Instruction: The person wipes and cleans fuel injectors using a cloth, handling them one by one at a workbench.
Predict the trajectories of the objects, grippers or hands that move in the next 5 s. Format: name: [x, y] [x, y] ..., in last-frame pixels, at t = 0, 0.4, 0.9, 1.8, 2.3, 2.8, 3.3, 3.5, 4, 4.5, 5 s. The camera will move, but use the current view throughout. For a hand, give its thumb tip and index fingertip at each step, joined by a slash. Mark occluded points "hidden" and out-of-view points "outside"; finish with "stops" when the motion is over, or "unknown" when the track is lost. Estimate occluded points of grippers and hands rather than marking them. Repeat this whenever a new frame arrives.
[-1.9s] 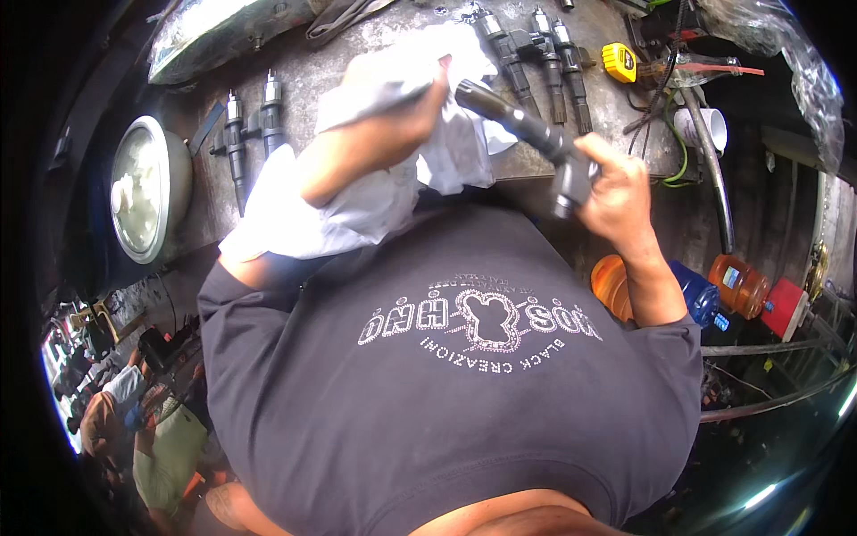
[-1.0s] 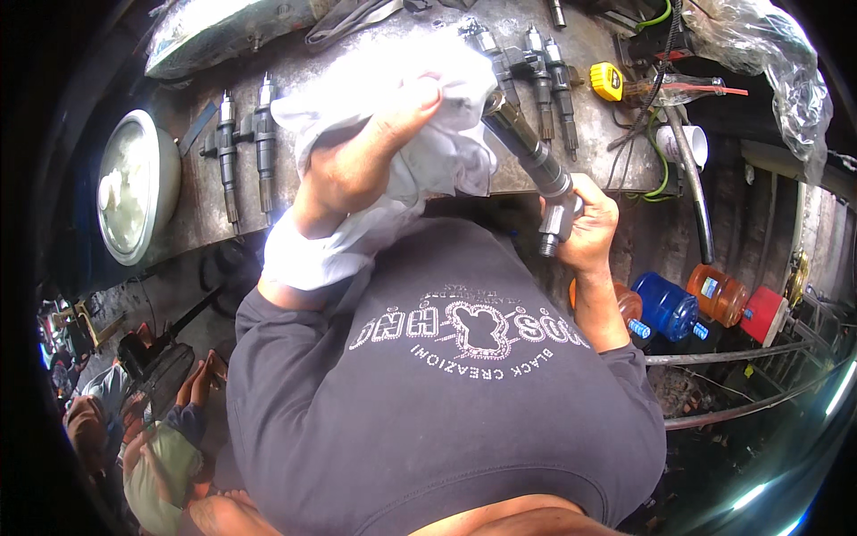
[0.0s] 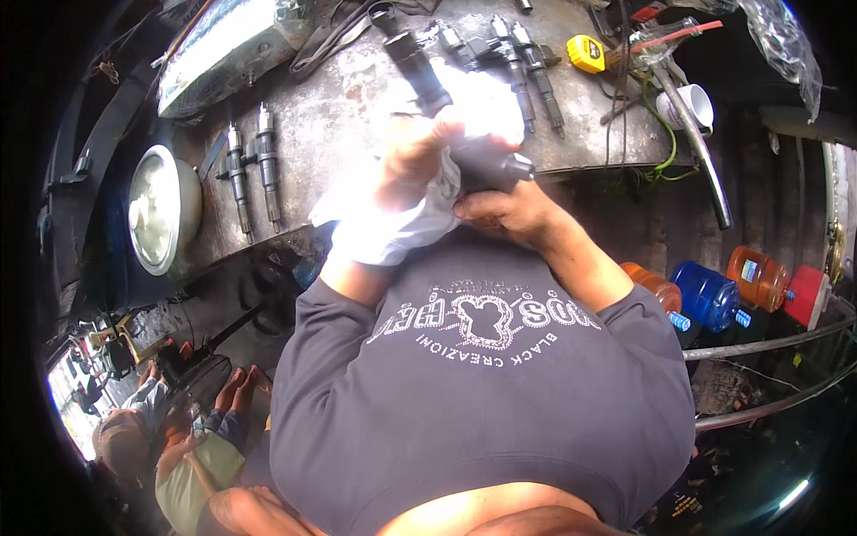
white cloth: [408, 167] [456, 193] [434, 246] [407, 226] [358, 234] [328, 250] [329, 218] [335, 221] [350, 236] [377, 206] [604, 117]
dark metal fuel injector: [449, 114] [498, 103] [504, 188] [317, 136] [302, 147] [312, 190] [305, 152] [311, 143] [309, 145] [292, 138] [292, 138]
left hand: [440, 106]/[490, 103] [528, 113]/[538, 95] [432, 213]/[431, 211] [421, 250]/[426, 225] [376, 249]/[380, 228] [325, 240]/[358, 214] [326, 195]/[336, 188] [351, 241]/[358, 217] [386, 262]/[380, 226] [370, 243]/[360, 194] [463, 199]/[467, 158]
right hand: [461, 214]/[461, 197] [513, 168]/[510, 143] [533, 251]/[527, 230] [342, 166]/[353, 142] [355, 176]/[344, 160] [338, 130]/[312, 140] [304, 153]/[318, 147] [306, 138]/[319, 134] [302, 145]/[326, 135] [418, 256]/[389, 178] [594, 113]/[600, 85]

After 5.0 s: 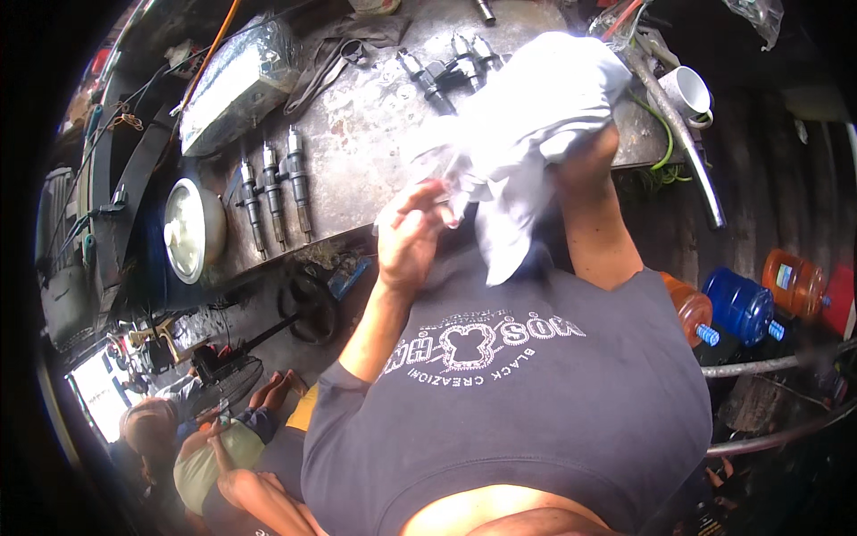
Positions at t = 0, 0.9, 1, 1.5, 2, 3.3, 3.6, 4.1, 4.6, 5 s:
white cloth: [529, 121] [375, 120] [387, 118] [382, 137] [389, 140] stops
dark metal fuel injector: [428, 84] [428, 84] [428, 84] [433, 79] [398, 92] outside outside outside outside [465, 21]
left hand: [405, 219]/[418, 180] [361, 134]/[352, 101] [390, 118]/[387, 80] [410, 110]/[421, 64] [423, 93]/[432, 62] outside outside outside outside outside
right hand: [519, 119]/[524, 87] [438, 143]/[449, 116] [444, 137]/[457, 114] [420, 111]/[437, 114] [411, 87]/[417, 98] [679, 202]/[692, 203] [671, 209]/[682, 204] [662, 209]/[674, 202] [653, 209]/[663, 203] [651, 203]/[661, 197]

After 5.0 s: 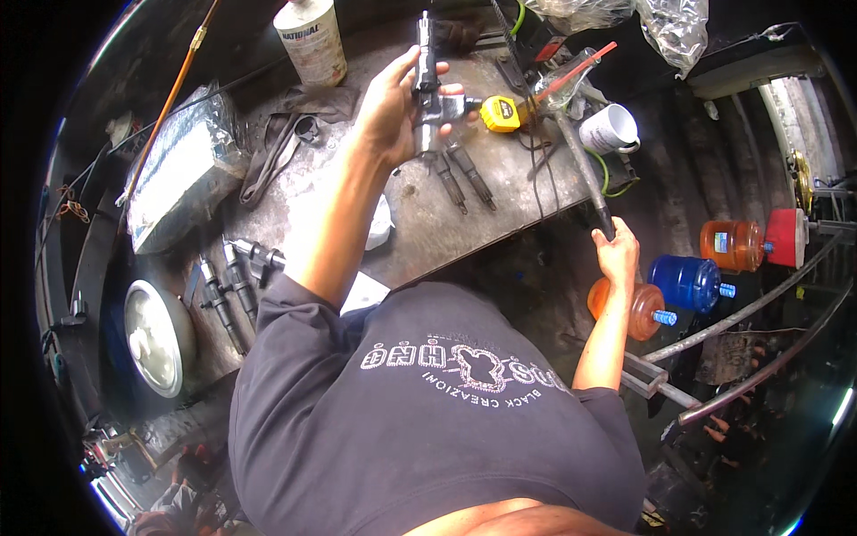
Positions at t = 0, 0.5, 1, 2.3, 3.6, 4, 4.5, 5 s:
white cloth: [368, 228] [368, 228] [344, 218] [415, 184] [341, 192] [310, 174] [354, 137] [334, 167]
dark metal fuel injector: [427, 96] [379, 189] [309, 241] [445, 223] [384, 209] [376, 209] [398, 209] [382, 221]
left hand: [413, 50]/[450, 70] [350, 168]/[387, 161] [273, 233]/[309, 208] [313, 279]/[298, 277] [378, 210]/[364, 182] [348, 169]/[335, 149] [380, 151]/[358, 105] [280, 174]/[353, 109]
right hand: [599, 231]/[606, 223] [546, 206]/[556, 187] [381, 227]/[361, 203] [471, 157]/[462, 139] [365, 223]/[369, 163] [370, 232]/[376, 206] [389, 265]/[376, 235] [404, 187]/[394, 168]

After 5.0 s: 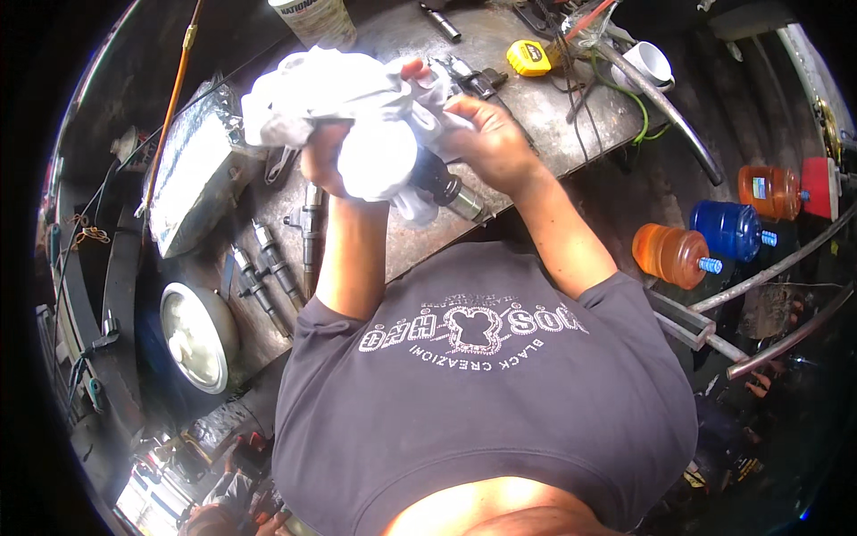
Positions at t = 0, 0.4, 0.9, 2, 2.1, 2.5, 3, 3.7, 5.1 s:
white cloth: [362, 121] [409, 126] [429, 123] [495, 135] [476, 175] [534, 139] [519, 165] [498, 141] [406, 164]
dark metal fuel injector: [422, 172] [454, 187] hidden hidden hidden hidden hidden hidden hidden
left hand: [302, 136]/[373, 57] [371, 133]/[390, 82] [438, 133]/[456, 97] [516, 135]/[526, 114] [495, 136]/[506, 115] [515, 104]/[524, 82] [471, 130]/[480, 107] [465, 121]/[471, 100] [422, 103]/[426, 83]
right hand: [440, 135]/[426, 118] [552, 130]/[543, 121] [462, 190]/[478, 134] [477, 193]/[482, 157] [483, 196]/[472, 162] [507, 187]/[513, 154] [498, 192]/[496, 161] [499, 153]/[500, 137] [416, 190]/[410, 157]

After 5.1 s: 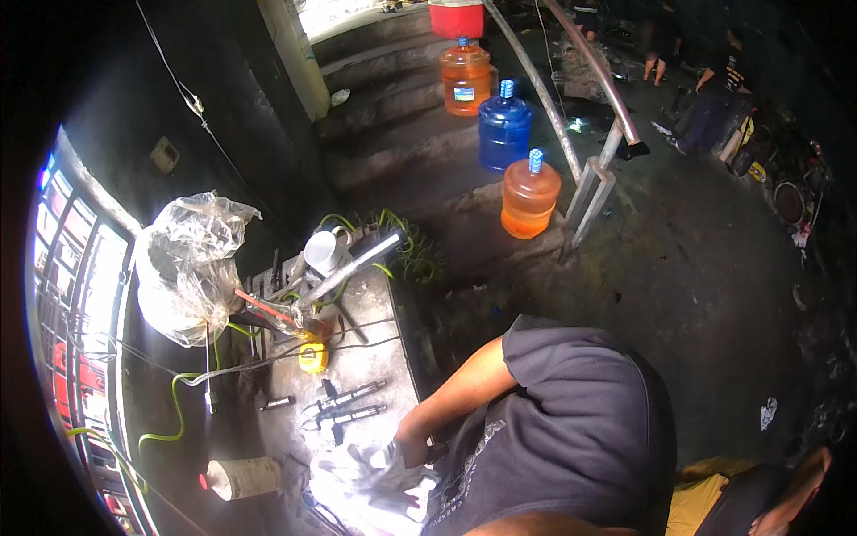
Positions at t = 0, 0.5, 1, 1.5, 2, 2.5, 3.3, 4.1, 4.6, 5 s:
white cloth: [364, 482] [317, 450] [335, 431] [357, 425] [332, 462] [338, 436] [335, 454] [366, 430] [364, 463] [358, 471]
dark metal fuel injector: hidden hidden hidden hidden [360, 433] [367, 433] [377, 432] [340, 401] [328, 447] [322, 468]
left hand: [324, 462]/[312, 451] [316, 454]/[304, 445] [326, 456]/[315, 450] [331, 448]/[314, 447] [335, 464]/[317, 443] [329, 437]/[316, 425] [328, 453]/[307, 442] [401, 428]/[367, 415] [381, 469]/[360, 446] [371, 488]/[356, 456]
right hand: [384, 483]/[363, 475] [378, 463]/[361, 451] [372, 436]/[371, 431] [381, 443]/[356, 439] [355, 439]/[335, 440] [368, 428]/[358, 423] [369, 437]/[358, 439] [338, 414]/[338, 424] [305, 410]/[295, 414] [352, 461]/[334, 461]

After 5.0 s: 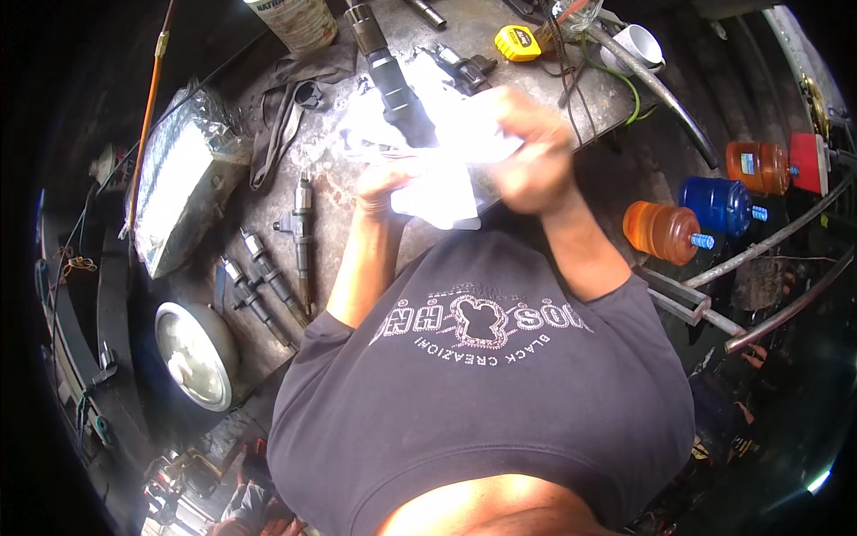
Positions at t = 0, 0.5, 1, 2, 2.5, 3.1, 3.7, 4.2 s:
white cloth: [435, 154] [413, 140] [400, 143] [418, 162] [418, 150] [411, 158] [415, 176] [435, 178]
dark metal fuel injector: [398, 96] [389, 90] [333, 103] [376, 122] [367, 113] [376, 151] [392, 98] [412, 103]
left hand: [403, 177]/[436, 138] [406, 150]/[421, 131] [380, 176]/[412, 128] [405, 198]/[418, 146] [404, 193]/[396, 132] [429, 197]/[420, 133] [381, 168]/[425, 112] [431, 176]/[436, 151]
right hand: [468, 147]/[458, 120] [448, 210]/[436, 167] [464, 170]/[483, 103] [471, 152]/[474, 136] [494, 136]/[493, 130] [474, 145]/[475, 156] [454, 177]/[484, 175] [485, 143]/[478, 167]

